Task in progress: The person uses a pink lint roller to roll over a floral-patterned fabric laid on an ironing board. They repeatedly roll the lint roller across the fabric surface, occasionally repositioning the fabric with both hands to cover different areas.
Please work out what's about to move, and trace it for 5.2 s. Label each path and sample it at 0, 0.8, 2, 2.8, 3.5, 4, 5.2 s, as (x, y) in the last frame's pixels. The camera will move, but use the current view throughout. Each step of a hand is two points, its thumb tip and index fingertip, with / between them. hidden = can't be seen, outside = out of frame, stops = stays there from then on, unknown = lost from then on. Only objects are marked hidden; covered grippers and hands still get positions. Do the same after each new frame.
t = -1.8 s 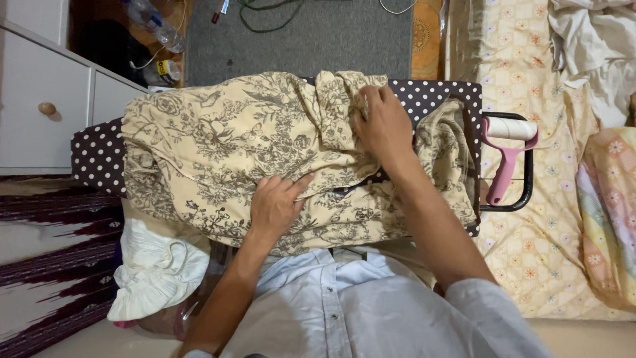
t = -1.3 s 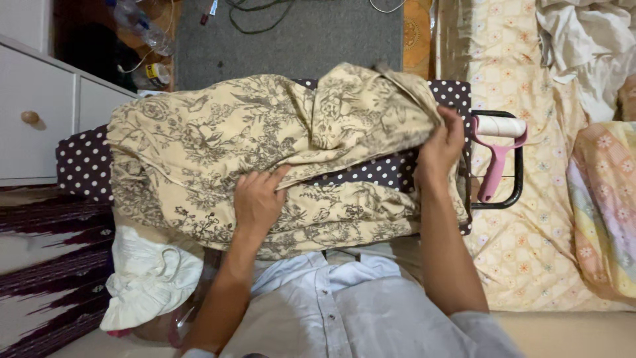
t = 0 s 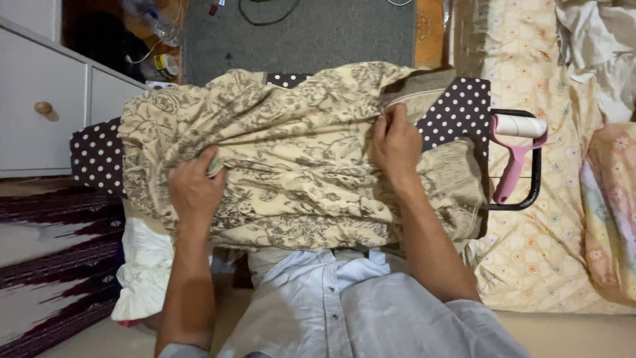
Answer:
beige floral-patterned trousers: (283, 159) (278, 152) (294, 145) (298, 113) (303, 118) (302, 126) (303, 94)
left hand: (224, 169)/(215, 149) (244, 168)/(243, 155) (281, 171)/(289, 151) (286, 98)/(294, 68) (263, 120)/(278, 101) (265, 146)/(277, 123) (270, 85)/(283, 61)
right hand: (383, 115)/(388, 112) (430, 157)/(458, 142) (459, 172)/(468, 159) (484, 103)/(493, 91) (486, 118)/(485, 128) (493, 130)/(488, 135) (524, 67)/(505, 85)

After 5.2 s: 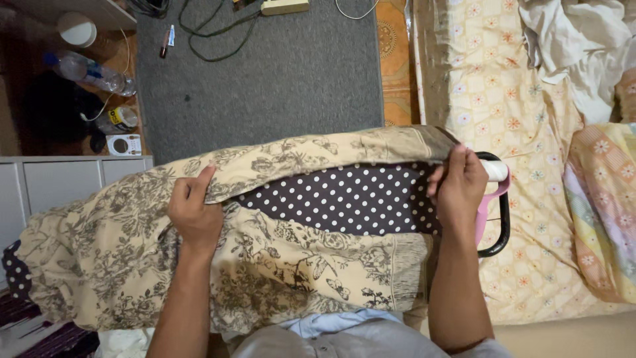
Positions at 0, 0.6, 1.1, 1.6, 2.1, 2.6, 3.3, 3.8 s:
beige floral-patterned trousers: (234, 204) (240, 210) (243, 219) (243, 220) (248, 224) (250, 223) (251, 218) (255, 220)
left hand: (205, 186)/(211, 167) (197, 250)/(214, 236) (203, 289)/(218, 277) (211, 306)/(224, 294) (271, 345)/(269, 330) (264, 348)/(259, 341) (247, 331)/(255, 324) (268, 343)/(260, 334)
right hand: (461, 145)/(447, 162) (445, 227)/(437, 229) (439, 271)/(439, 275) (444, 307)/(446, 307) (383, 327)/(392, 317) (408, 345)/(408, 332) (437, 316)/(438, 310) (441, 323)/(448, 318)

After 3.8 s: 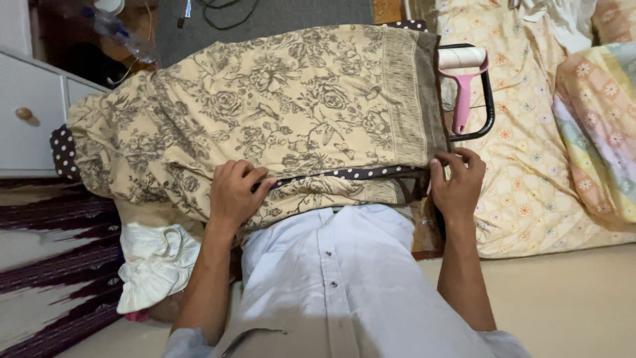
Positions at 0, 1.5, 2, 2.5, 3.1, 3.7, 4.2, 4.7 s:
beige floral-patterned trousers: (258, 121) (245, 124) stops
pink lint roller: (463, 72) (444, 72) (408, 85) (310, 134) (251, 152) (256, 147) (294, 142) (244, 153)
left hand: (273, 178)/(266, 171) (464, 70)/(464, 64) (379, 67)/(376, 62) (219, 131)/(213, 126) (161, 169)/(152, 161) (148, 180)/(137, 172) (143, 184)/(131, 174) (175, 165)/(171, 156)
right hand: (435, 161)/(442, 154) (482, 61)/(493, 44) (441, 61)/(455, 57) (298, 121)/(311, 115) (219, 150)/(236, 146) (223, 152)/(240, 146) (260, 146)/(277, 140) (216, 155)/(234, 147)

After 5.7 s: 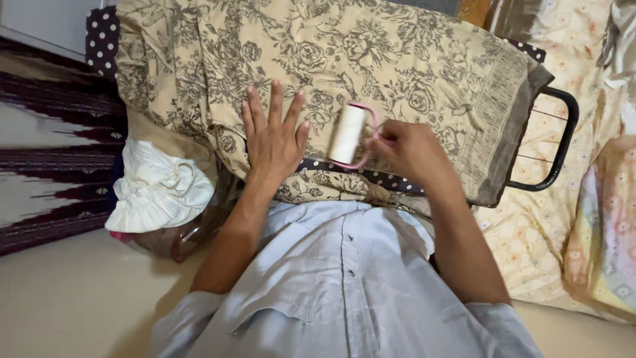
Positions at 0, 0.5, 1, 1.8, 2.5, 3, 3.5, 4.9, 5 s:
pink lint roller: (359, 137) (385, 151) (453, 170) (486, 180) (489, 179) (491, 177) (529, 192) (521, 188) (531, 193)
left hand: (306, 123)/(301, 92) (333, 130)/(342, 103) (391, 151)/(401, 130) (402, 153)/(405, 119) (464, 163)/(485, 145) (454, 161)/(475, 136) (470, 178)/(475, 136) (464, 173)/(478, 136) (463, 173)/(478, 136)
right hand: (371, 144)/(383, 141) (391, 154)/(402, 148) (461, 170)/(470, 168) (497, 182)/(505, 176) (498, 181)/(506, 176) (500, 177)/(511, 173) (539, 193)/(547, 183) (531, 190)/(540, 178) (542, 195)/(549, 189)

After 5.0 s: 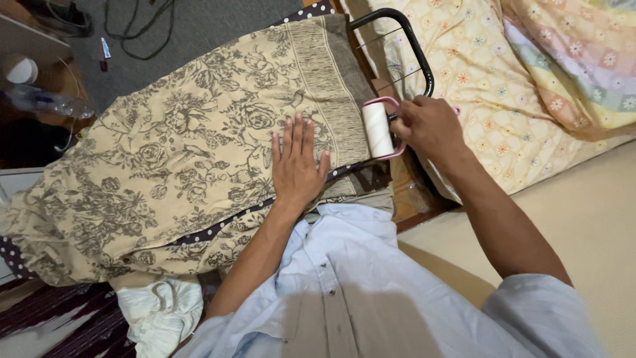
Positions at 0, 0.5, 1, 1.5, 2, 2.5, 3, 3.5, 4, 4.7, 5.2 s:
pink lint roller: (389, 127) (370, 105) (300, 120) (363, 95) (299, 127) (331, 110) (334, 110) (323, 113) (387, 90) (397, 83) (345, 102)
left hand: (326, 154)/(308, 121) (301, 159)/(276, 133) (276, 161)/(248, 135) (276, 161)/(248, 135) (272, 163)/(248, 135) (270, 162)/(246, 134) (271, 160)/(247, 135) (289, 128)/(288, 102) (328, 128)/(310, 99) (325, 126)/(309, 96) (305, 126)/(296, 111)
right hand: (396, 123)/(399, 113) (377, 95)/(386, 94) (303, 114)/(314, 106) (365, 90)/(370, 79) (302, 121)/(310, 111) (332, 103)/(341, 94) (338, 99)/(346, 96) (325, 103)/(331, 96) (393, 77)/(397, 73) (407, 67)/(409, 67) (349, 91)/(354, 85)

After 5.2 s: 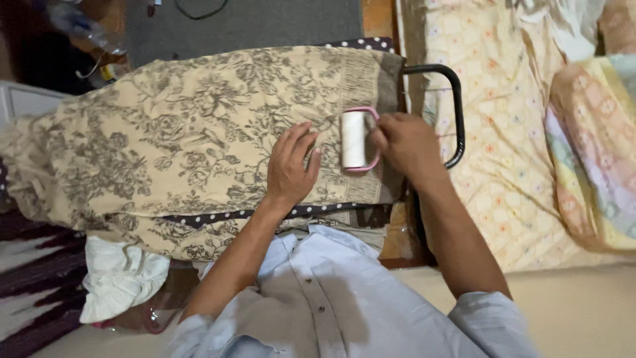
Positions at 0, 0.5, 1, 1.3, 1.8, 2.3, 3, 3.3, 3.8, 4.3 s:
pink lint roller: (365, 140) (329, 145) (227, 147) (245, 137) (232, 135) (223, 132) (160, 145) (209, 136) (210, 134) (224, 134)
left hand: (318, 150)/(315, 133) (217, 160)/(189, 135) (162, 160)/(130, 140) (149, 159)/(115, 140) (143, 159)/(109, 144) (137, 164)/(107, 147) (137, 169)/(116, 151) (142, 162)/(114, 151) (141, 163)/(114, 151) (143, 162)/(108, 152)
right hand: (373, 132)/(379, 127) (336, 137)/(340, 133) (230, 136)/(241, 133) (249, 127)/(254, 126) (234, 123)/(239, 122) (225, 120)/(227, 117) (159, 133)/(176, 131) (212, 126)/(220, 128) (213, 125)/(223, 123) (227, 125)/(234, 120)

